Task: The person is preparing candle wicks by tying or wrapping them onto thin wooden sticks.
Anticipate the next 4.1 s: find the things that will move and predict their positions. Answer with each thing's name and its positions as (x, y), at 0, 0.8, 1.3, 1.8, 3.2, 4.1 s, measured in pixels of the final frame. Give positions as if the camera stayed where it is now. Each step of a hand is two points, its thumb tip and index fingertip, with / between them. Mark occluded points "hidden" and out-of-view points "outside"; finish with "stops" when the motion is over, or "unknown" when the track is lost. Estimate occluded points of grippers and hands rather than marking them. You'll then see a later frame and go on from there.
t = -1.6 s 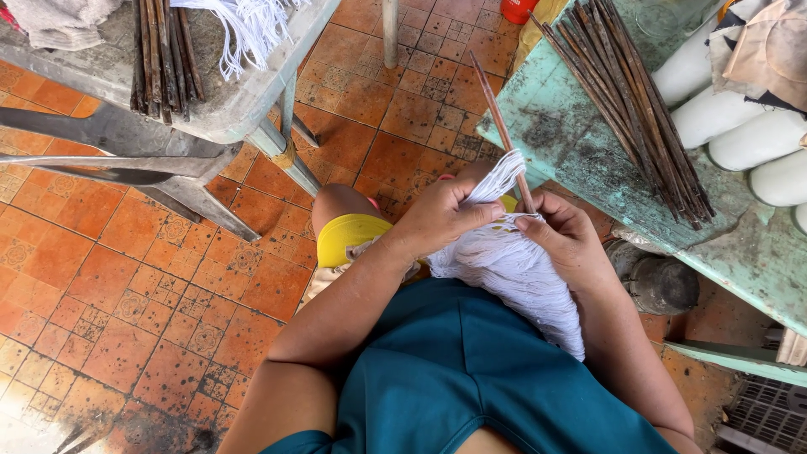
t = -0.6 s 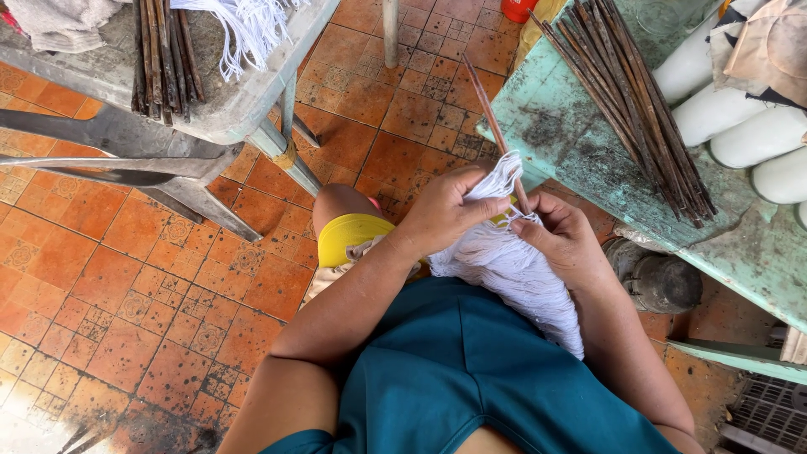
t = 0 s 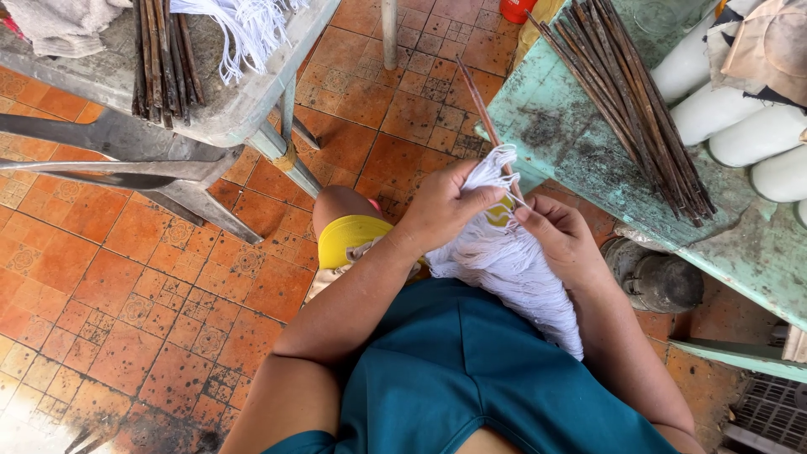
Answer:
pointed reddish wooden stick: (493, 137) (498, 140) (495, 139) (507, 142) (548, 138) (557, 124)
large bundle of white wicks: (512, 275) (512, 275) (512, 272) (521, 274) (553, 254) (557, 235)
small bunch of white wicks: (488, 170) (488, 169) (474, 148) (463, 164) (547, 145) (557, 142)
left hand: (502, 184)/(500, 183) (505, 209)/(503, 203) (482, 156)/(478, 160) (361, 198)/(363, 199) (563, 110)/(585, 106) (579, 0)/(589, 16)
right hand: (513, 206)/(513, 221) (506, 227)/(515, 222) (506, 224)/(507, 215) (528, 207)/(520, 240) (587, 153)/(544, 132) (575, 152)/(550, 116)

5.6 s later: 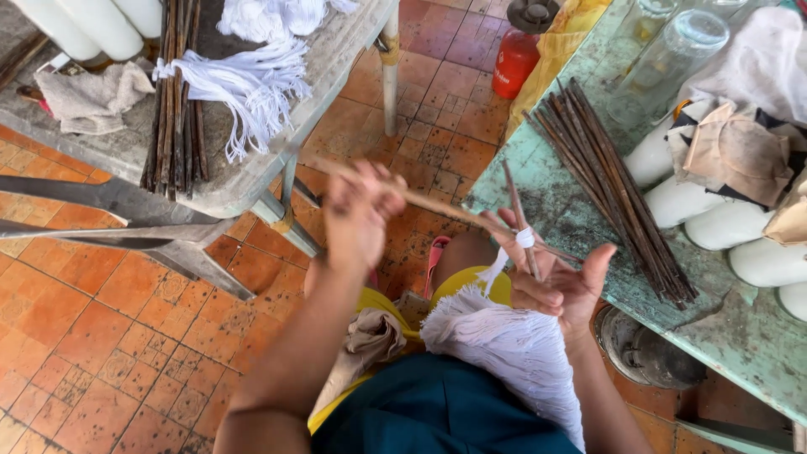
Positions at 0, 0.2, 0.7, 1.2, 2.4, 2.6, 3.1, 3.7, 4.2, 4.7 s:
pointed reddish wooden stick: (521, 221) (497, 227) (501, 221) (485, 233) (514, 237) (505, 231) (499, 233) (492, 242) (500, 247) (484, 250)
large bundle of white wicks: (511, 347) (502, 346) (499, 346) (477, 331) (508, 355) (503, 352) (497, 355) (500, 359) (499, 360) (492, 359)
small bunch of white wicks: (511, 248) (500, 242) (489, 252) (302, 78) hidden hidden hidden hidden hidden hidden
long thin brown stick: (422, 202) (488, 243) (504, 239) hidden hidden hidden hidden hidden hidden hidden
small bunch of white wicks: hidden hidden hidden hidden hidden (509, 288) (498, 291) (488, 275) (460, 261) (485, 269)
left hand: (373, 172)/(373, 167) (438, 248)/(434, 235) (369, 284)/(377, 274) (208, 124)/(214, 119) (514, 314)/(506, 310) (501, 289)/(496, 294) (505, 300)/(494, 299) (487, 284)/(479, 295) (420, 264)/(426, 278) (475, 272)/(473, 236)
right hand: (612, 237)/(501, 204) (529, 237)/(485, 213) (517, 244)/(490, 211) (504, 247)/(473, 232) (522, 264)/(508, 272) (518, 264)/(503, 271) (513, 298)/(499, 272) (501, 310)/(490, 258) (515, 269)/(493, 243) (506, 271)/(490, 249)

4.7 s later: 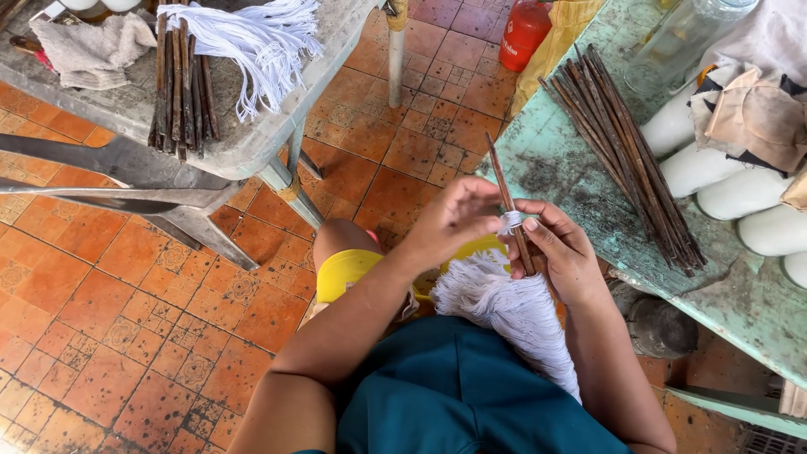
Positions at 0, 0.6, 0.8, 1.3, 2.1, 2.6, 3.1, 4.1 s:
small bunch of white wicks: (509, 222) (498, 221) (498, 220) (491, 221) (484, 227) (500, 229) (511, 227) (497, 226)
left hand: (501, 224)/(498, 190) (512, 229)/(509, 227) (505, 231)/(499, 227) (479, 216)/(478, 225) (476, 236)/(475, 202) (488, 257)/(488, 252) (399, 252)/(394, 265) (480, 227)/(485, 229)
right hand: (531, 224)/(513, 204) (523, 240)/(509, 194) (527, 239)/(513, 194) (515, 237)/(507, 221) (509, 250)/(511, 253) (519, 232)/(500, 244) (534, 259)/(526, 187) (505, 224)/(500, 228)

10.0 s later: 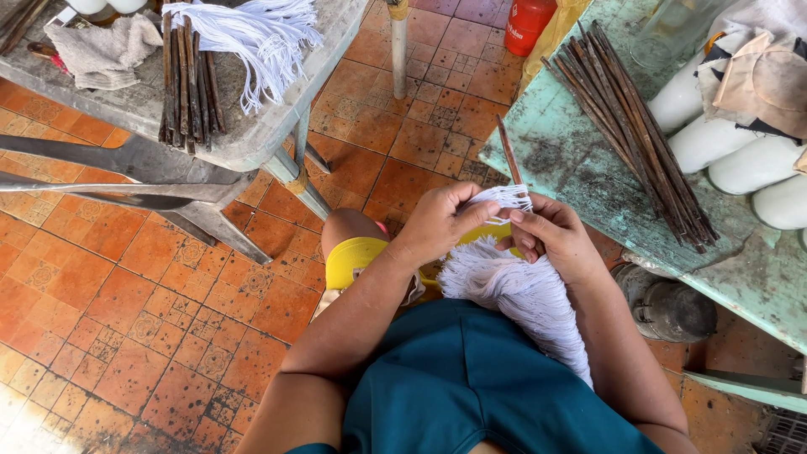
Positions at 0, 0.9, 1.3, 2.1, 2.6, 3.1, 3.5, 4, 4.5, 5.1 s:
pointed reddish wooden stick: (517, 183) (496, 187) (499, 198) (498, 198) (498, 196) (500, 196) (501, 195) (503, 196) (505, 194) (498, 193)
large bundle of white wicks: (527, 294) (513, 293) (515, 302) (516, 305) (516, 303) (515, 303) (518, 304) (522, 307) (525, 307) (523, 300)
small bunch of white wicks: (501, 201) (483, 190) (487, 219) (485, 223) (489, 226) (492, 228) (483, 201) (496, 227) (498, 230) (488, 197)
left hand: (495, 206)/(487, 216) (488, 192)/(493, 203) (495, 260)/(497, 258) (490, 248)/(495, 260) (492, 256)/(492, 248) (498, 259)/(495, 261) (488, 212)/(497, 214) (510, 267)/(506, 268) (509, 265)/(498, 262) (498, 205)/(496, 205)
right hand: (511, 214)/(500, 213) (510, 255)/(518, 259) (510, 290)/(514, 261) (513, 275)/(520, 256) (514, 274)/(520, 254) (508, 272)/(519, 250) (511, 274)/(525, 233) (511, 274)/(523, 228) (514, 271)/(525, 228) (520, 249)/(514, 252)

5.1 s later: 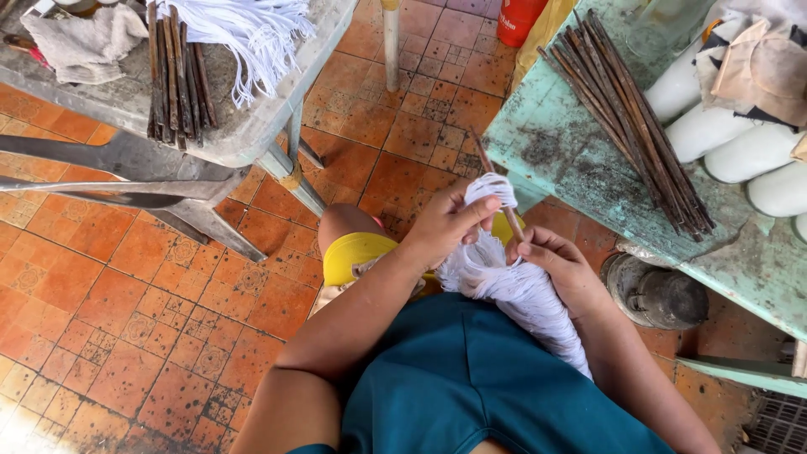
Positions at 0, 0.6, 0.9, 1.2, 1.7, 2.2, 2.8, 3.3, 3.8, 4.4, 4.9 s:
pointed reddish wooden stick: (497, 185) (523, 177) (530, 183) (538, 186) (547, 171) (533, 177) (517, 178) (516, 182) (494, 199) (499, 172) (493, 166)
large bundle of white wicks: (523, 293) (533, 290) (544, 287) (543, 280) (546, 261) (537, 264) (524, 275) (524, 280) (515, 286) (495, 263) (473, 243)
small bunch of white wicks: (488, 190) (491, 196) (471, 198) (541, 192) (547, 183) (533, 184) (509, 194) (510, 199) (491, 210) (477, 155) outside
long thin brown stick: hidden hidden hidden hidden (621, 150) outside (305, 137) (318, 130) (326, 87) (537, 104) hidden
left hand: (499, 198)/(496, 198) (449, 217)/(455, 213) (420, 190)/(423, 187) (554, 129)/(548, 128) (636, 131)/(625, 136) (471, 58)/outside (244, 92)/(230, 135) (274, 84)/(259, 118) (309, 21)/(280, 53) (414, 172)/(428, 165) (206, 2)/outside
right hand: (520, 242)/(514, 245) (538, 208)/(525, 213) (561, 204)/(516, 157) (556, 221)/(535, 165) (563, 200)/(538, 163) (548, 194)/(525, 166) (538, 202)/(487, 179) (533, 202)/(484, 189) (509, 209)/(462, 207) (521, 151)/(465, 147) (504, 169)/(474, 168)

